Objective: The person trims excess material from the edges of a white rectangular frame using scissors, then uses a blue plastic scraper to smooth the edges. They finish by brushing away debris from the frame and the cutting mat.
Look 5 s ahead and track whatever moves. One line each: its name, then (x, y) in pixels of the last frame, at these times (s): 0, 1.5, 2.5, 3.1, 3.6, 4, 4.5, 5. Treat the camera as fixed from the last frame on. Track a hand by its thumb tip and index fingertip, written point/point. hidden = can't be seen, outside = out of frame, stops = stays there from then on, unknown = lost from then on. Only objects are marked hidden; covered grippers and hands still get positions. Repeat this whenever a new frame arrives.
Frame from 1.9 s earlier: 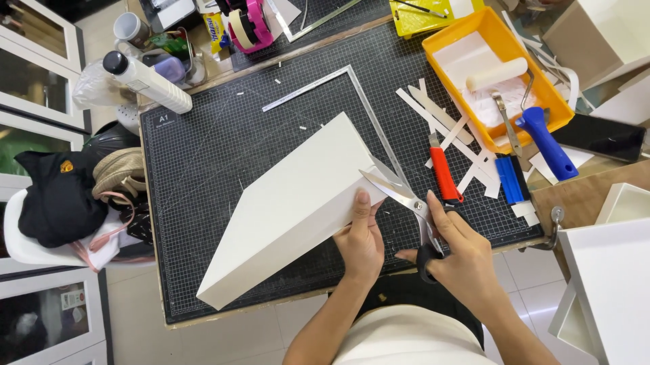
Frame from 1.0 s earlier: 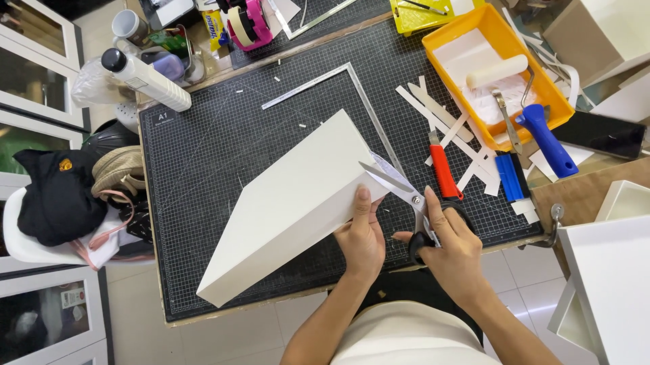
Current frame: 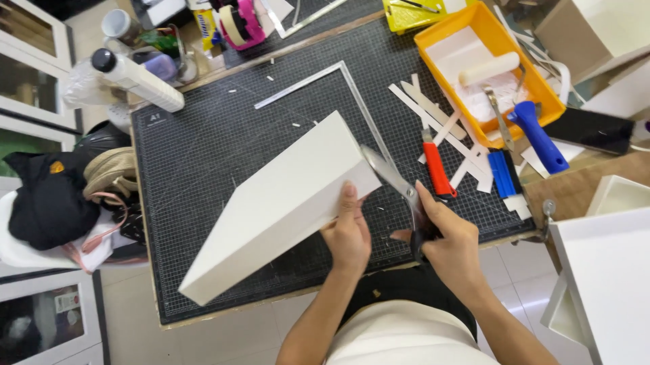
white cardboard box lid: (282, 206) (283, 136) (283, 137) (282, 140) (279, 141) (282, 140) (284, 141) (288, 142)
black-handled scissors: (411, 194) hidden (447, 218) stops
blue plastic scraper: (504, 172) (421, 166) (469, 161) (380, 181) (389, 181) (398, 180) (396, 182) (393, 174)
left hand: (350, 190)/(329, 175) (348, 186)/(347, 179) (348, 185)/(347, 174) (352, 180)/(351, 172) (353, 178)/(350, 173) (354, 176)/(351, 171) stops
right hand: (395, 236)/(422, 183) (424, 167)/(431, 135) (482, 149)/(477, 141) (378, 185)/(381, 148) (381, 195)/(395, 156) (391, 194)/(413, 156) (389, 197)/(408, 158) (393, 183)/(402, 150)

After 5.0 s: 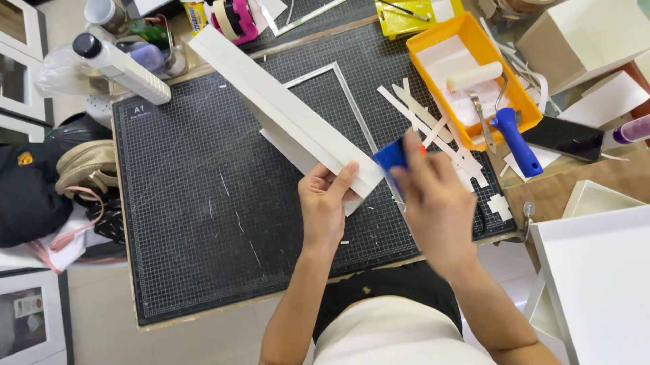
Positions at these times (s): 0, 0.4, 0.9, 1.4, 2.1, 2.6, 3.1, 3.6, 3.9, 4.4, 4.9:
white cardboard box lid: (289, 126) (288, 124) (291, 122) (284, 124) (283, 118) (285, 118) (288, 117) (291, 122) (285, 120) (278, 136) (285, 113)
blue plastic scraper: (393, 162) (391, 156) (391, 174) (392, 165) (385, 164) (388, 162) (381, 173) (405, 159) (401, 221) (389, 240) (438, 196)
left hand: (357, 159)/(354, 155) (356, 160)/(353, 153) (355, 159)/(352, 150) (353, 161)/(349, 152) (352, 164)/(353, 152) (355, 165)/(354, 151) (358, 161)/(355, 153) (357, 160)/(355, 154) (352, 163)/(348, 153) (208, 65)/(225, 72) (253, 82)/(241, 76)
right hand: (394, 170)/(405, 136) (390, 155)/(385, 130) (402, 161)/(395, 137) (398, 162)/(387, 147) (397, 155)/(378, 154) (403, 160)/(383, 151) (381, 178)/(389, 133) (401, 163)/(419, 127) (399, 192)/(374, 182) (376, 218)/(353, 194) (431, 174)/(415, 194)

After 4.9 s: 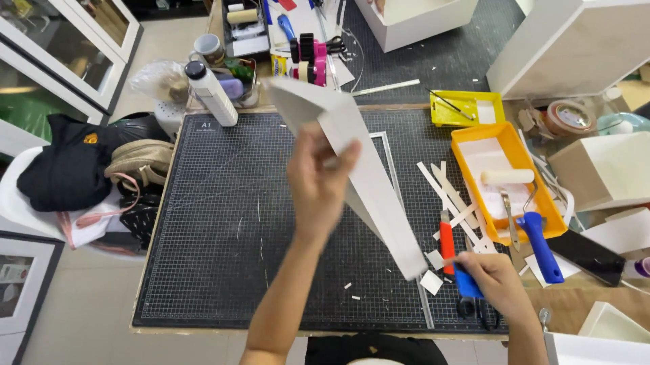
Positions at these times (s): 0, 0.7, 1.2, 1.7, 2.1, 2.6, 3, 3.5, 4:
white cardboard box lid: (357, 174) (354, 183) (356, 185) (356, 187) (354, 187) (354, 189) (350, 189) (351, 205) (374, 182)
blue plastic scraper: (467, 281) (452, 259) (449, 257) (455, 247) (448, 244) (454, 242) (440, 245) (437, 289) (445, 315)
left hand: (357, 150)/(345, 143) (423, 269)/(423, 242) (427, 268)/(423, 240) (425, 269)/(421, 241) (426, 268)/(420, 241) (424, 270)/(417, 243) (423, 271)/(416, 242) (312, 139)/(279, 135) (398, 198)/(387, 174)
right hand: (464, 258)/(445, 273) (446, 264)/(479, 236) (441, 261)/(472, 232) (442, 256)/(470, 225) (437, 250)/(463, 221) (455, 247)/(459, 218) (449, 244)/(441, 220) (440, 267)/(409, 255) (433, 306)/(412, 295)

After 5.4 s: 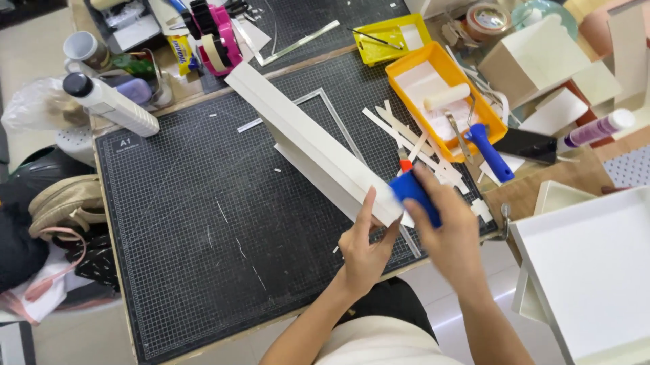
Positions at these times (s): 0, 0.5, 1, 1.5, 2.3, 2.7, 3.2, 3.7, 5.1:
white cardboard box lid: (315, 152) (318, 151) (314, 151) (322, 163) (285, 164) (287, 161) (284, 156) (291, 158) (296, 156)
blue plastic scraper: (412, 195) (409, 193) (412, 197) (415, 217) (405, 216) (403, 212) (393, 208) (403, 190) (400, 190)
left hand: (395, 218)/(367, 189) (400, 219)/(389, 200) (390, 208)/(375, 185) (270, 86)/(247, 59) (375, 231)/(372, 212) (376, 226)/(373, 207) (376, 224)/(373, 202) (378, 224)/(374, 201) (382, 222)/(379, 201)
right hand: (404, 203)/(413, 168) (419, 195)/(417, 168) (421, 195)/(408, 170) (412, 233)/(403, 197) (405, 218)/(421, 198) (399, 217)/(414, 193) (392, 211)/(407, 181) (396, 186)/(389, 163) (398, 195)/(407, 165)

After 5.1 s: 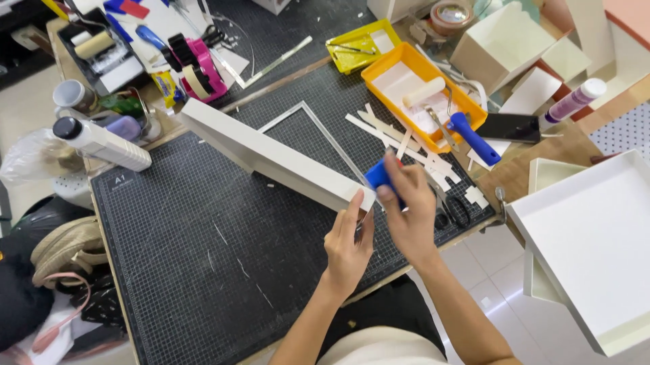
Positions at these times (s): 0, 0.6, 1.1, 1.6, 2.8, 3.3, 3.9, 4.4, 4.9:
white cardboard box lid: (276, 158) (273, 157) (274, 157) (297, 142) (289, 193) (284, 191) (277, 185) (276, 190) (275, 194)
blue plastic scraper: (383, 178) (378, 164) (389, 179) (410, 204) (411, 214) stops
small glue brush: (442, 129) (442, 129) (442, 129) (442, 129) (398, 80) (446, 90) (446, 112) (380, 194) (336, 276)
left hand: (370, 212)/(362, 190) (367, 209)/(360, 187) (367, 207)/(358, 188) (343, 210)/(350, 195) (337, 232)/(363, 199) (341, 216)/(358, 185) (346, 197)/(352, 172) (327, 277)/(303, 250) (316, 271)/(291, 253)
right hand: (382, 183)/(384, 151) (378, 167)/(379, 137) (386, 172)/(391, 140) (419, 198)/(422, 189) (394, 82)/(400, 87) (434, 91)/(438, 99) (444, 112)/(447, 116) (372, 189)/(375, 193) (318, 272)/(319, 272)

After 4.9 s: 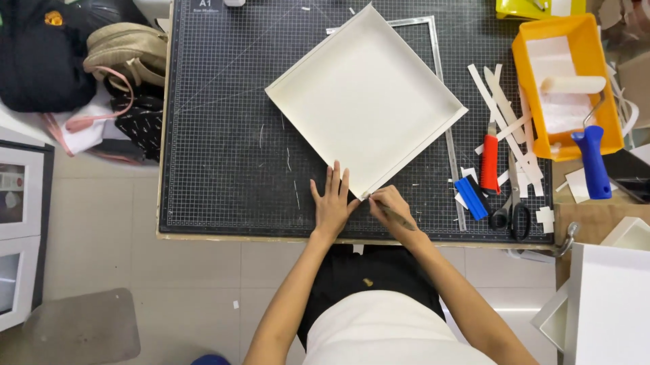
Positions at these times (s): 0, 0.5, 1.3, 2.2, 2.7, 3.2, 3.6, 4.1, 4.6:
small glue brush: (390, 212) (405, 201) (422, 180) (390, 207) (419, 200) (459, 166) (446, 157) (483, 135) (480, 127)
left hand: (361, 198)/(349, 168) (361, 197)/(349, 169) (363, 197)/(350, 168) (361, 197)/(350, 167) (360, 197)/(352, 166) (363, 203)/(361, 166) (397, 178)/(393, 147) (400, 171)/(395, 144) (427, 148)/(418, 121)
right hand: (369, 199)/(370, 200) (389, 186)/(390, 190) (403, 166)/(403, 171) (373, 198)/(375, 201) (388, 187)/(388, 191) (431, 157)/(428, 161) (429, 151)/(429, 154) (450, 127)/(447, 132) (461, 119)/(460, 121)

